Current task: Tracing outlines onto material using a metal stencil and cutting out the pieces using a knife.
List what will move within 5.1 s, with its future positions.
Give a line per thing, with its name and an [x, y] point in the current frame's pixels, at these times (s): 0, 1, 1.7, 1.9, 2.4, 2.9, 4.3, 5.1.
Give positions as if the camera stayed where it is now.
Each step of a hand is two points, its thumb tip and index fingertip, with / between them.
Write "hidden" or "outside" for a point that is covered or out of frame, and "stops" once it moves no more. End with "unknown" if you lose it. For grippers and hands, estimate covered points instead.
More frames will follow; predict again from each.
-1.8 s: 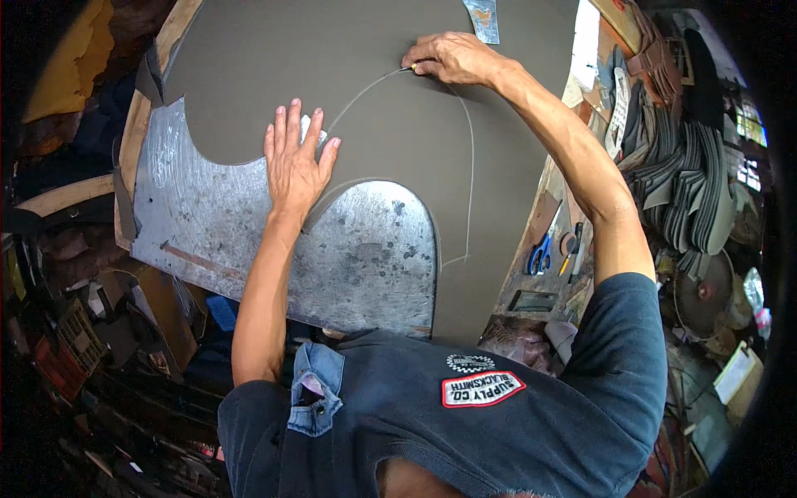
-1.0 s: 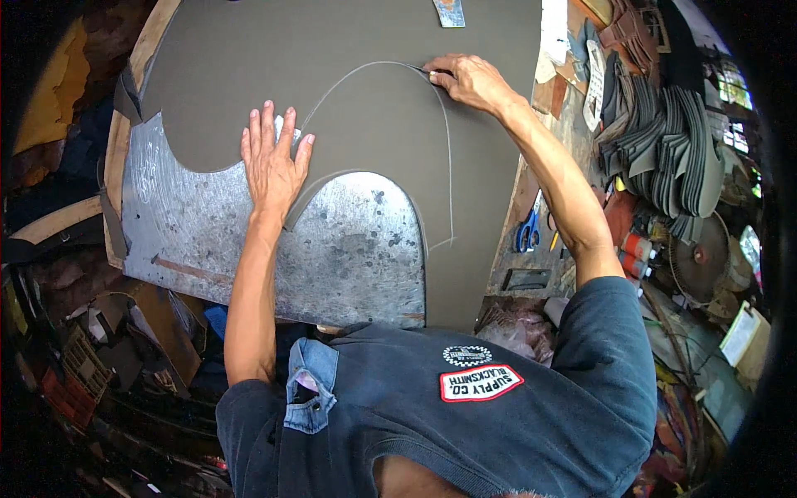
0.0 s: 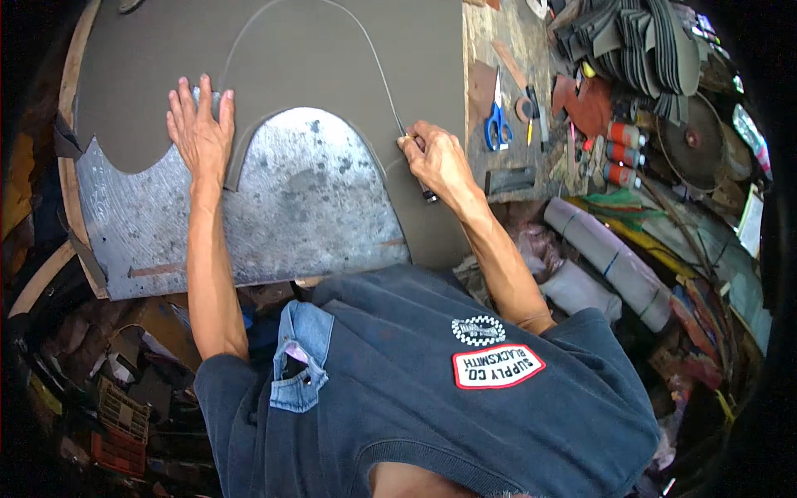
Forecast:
metal-handled cutting knife: [417, 168] [401, 167] [428, 143] [431, 141] [327, 191] [272, 156] hidden [679, 85]
arch-shaped gray cutout: [305, 56] [305, 56] [305, 56] [305, 56] [305, 56] [326, 51] [368, 80] [664, 13]
left hand: [229, 95]/[206, 76] [390, 178]/[377, 141] unknown
right hand: [409, 139]/[415, 138] [414, 167]/[403, 158] [440, 141]/[430, 135] [441, 140]/[432, 132] [351, 203]/[342, 191] [265, 174]/[243, 154] [430, 120]/[436, 94] [693, 76]/[691, 80]

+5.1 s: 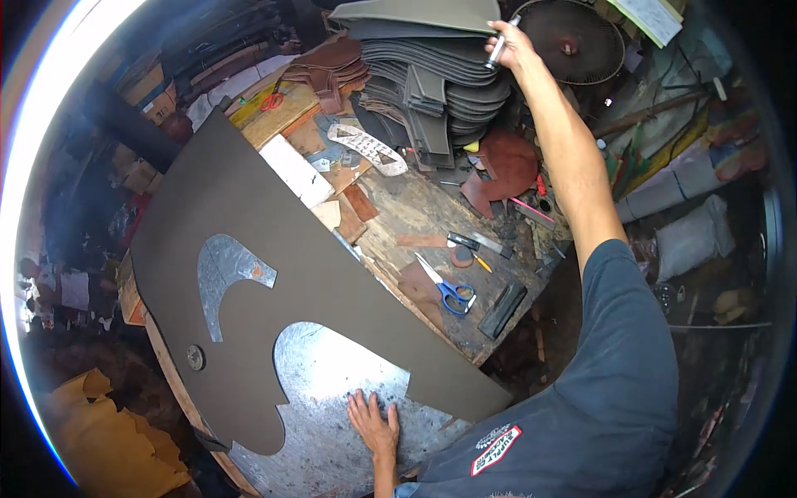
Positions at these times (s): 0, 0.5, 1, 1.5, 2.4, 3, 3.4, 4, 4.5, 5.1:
metal-handled cutting knife: [501, 45] [512, 54] [473, 49] [419, 46] [512, 65] [505, 68] [512, 84] [421, 243] [443, 254] [443, 254]
arch-shaped gray cutout: [423, 15] [439, 18] [342, 70] [348, 61] [456, 25] [461, 17] [469, 21] [484, 30] [500, 40] [500, 40]
right hand: [487, 21]/[494, 23] [498, 26]/[499, 16] [389, 55]/[362, 46] [389, 27]/[379, 16] [506, 39]/[510, 31] [507, 40]/[512, 33] [519, 42]/[518, 43] [429, 248]/[430, 238] [462, 74]/[458, 58] [457, 43]/[461, 38]

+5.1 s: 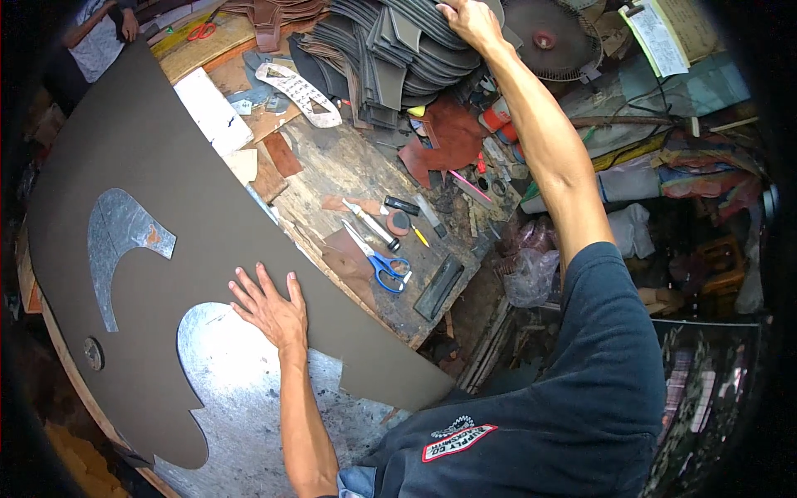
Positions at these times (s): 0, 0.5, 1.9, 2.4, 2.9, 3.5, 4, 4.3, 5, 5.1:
right hand: [444, 3]/[448, 0] [460, 8]/outside [437, 8]/outside [444, 5]/outside [445, 9]/outside [440, 9]/outside [434, 14]/[431, 3] [434, 10]/[432, 1] [443, 14]/[431, 5] [439, 14]/[431, 5]

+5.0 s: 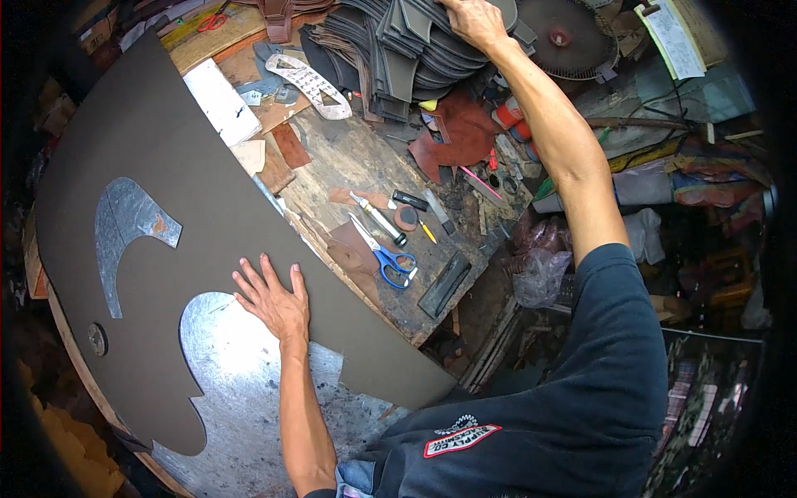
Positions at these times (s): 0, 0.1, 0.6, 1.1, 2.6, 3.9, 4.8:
large gray material sheet: [174, 186] [174, 186] [174, 186] [174, 186] [174, 186] [174, 186] [145, 287]
right hand: [453, 7]/outside [449, 7]/outside [442, 6]/outside [448, 6]/outside [444, 17]/[430, 1] [360, 360]/[347, 341] [380, 310]/[388, 282]

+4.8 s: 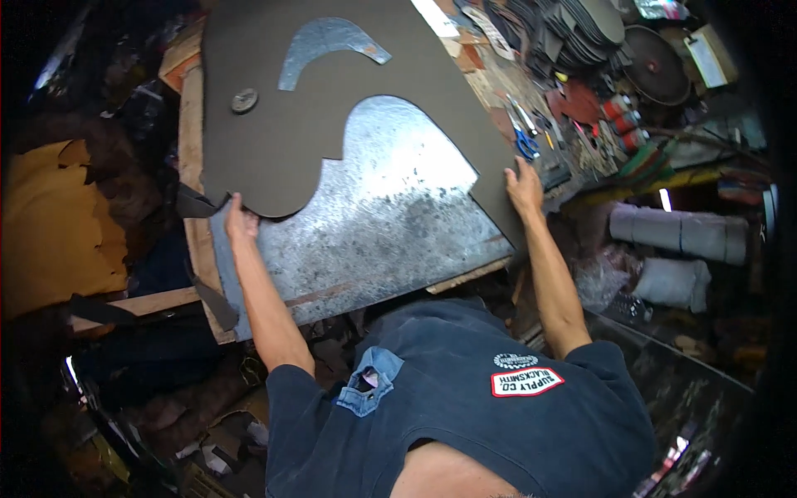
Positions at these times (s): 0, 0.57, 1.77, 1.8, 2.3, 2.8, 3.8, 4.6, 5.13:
large gray material sheet: [342, 72] [359, 87] [356, 115] [349, 124] [338, 151] [340, 152] [319, 153] stops
round metal weight: [244, 101] [244, 101] [244, 101] [244, 101] [244, 101] [244, 101] [244, 101] [244, 101] [257, 130]
dark gray scrap strip: [196, 202] [196, 202] [196, 202] [196, 202] [196, 202] [196, 202] [190, 247] [207, 276] [208, 281]
left hand: [235, 197]/[237, 196] [254, 256]/[254, 252] [251, 267]/[245, 264] [250, 270]/[244, 268] [242, 257]/[245, 264] [246, 253]/[244, 263] [244, 252]/[218, 243] [254, 250]/[245, 253] [278, 137]/[249, 112]
right hand: [505, 170]/[515, 156] [537, 221]/[539, 209] [463, 94]/[468, 96] [459, 91]/[465, 93] [443, 67]/[448, 67] [447, 65]/[456, 62] [392, 164]/[391, 139] [343, 226]/[342, 200] [340, 233]/[339, 205]

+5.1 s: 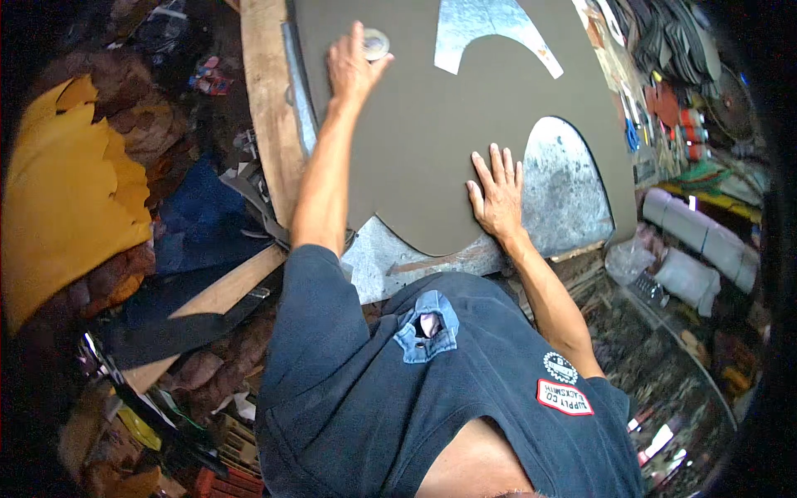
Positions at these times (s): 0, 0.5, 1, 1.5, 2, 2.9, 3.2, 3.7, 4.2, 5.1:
large gray material sheet: [473, 87] [473, 87] [473, 87] [473, 87] [473, 87] [473, 87] [473, 87] [473, 87] [473, 87] [484, 59]
curved metal stencil: [491, 15] [491, 15] [491, 15] [491, 15] [491, 15] [491, 15] [491, 15] [491, 15] [491, 15] outside
round metal weight: [372, 45] [352, 21] stops
white chalk stick: hidden hidden hidden hidden hidden [621, 148] [625, 151] [619, 155] [531, 174] hidden
left hand: [392, 58]/[359, 21] [422, 121]/[396, 89] [463, 242]/[457, 199] [473, 224]/[479, 194] [469, 198]/[458, 166] [464, 196]/[454, 166] [465, 196]/[456, 164] [481, 186]/[468, 157] [455, 205]/[436, 176] [357, 168]/[341, 169]
right hand: [471, 185]/[476, 155] [471, 179]/[475, 152] [481, 261]/[480, 240] [525, 277]/[535, 263] [561, 216]/[566, 202] [622, 151]/[625, 142] [625, 155]/[628, 153] [622, 160]/[615, 160] [528, 176]/[519, 163] [458, 49]/[474, 23]

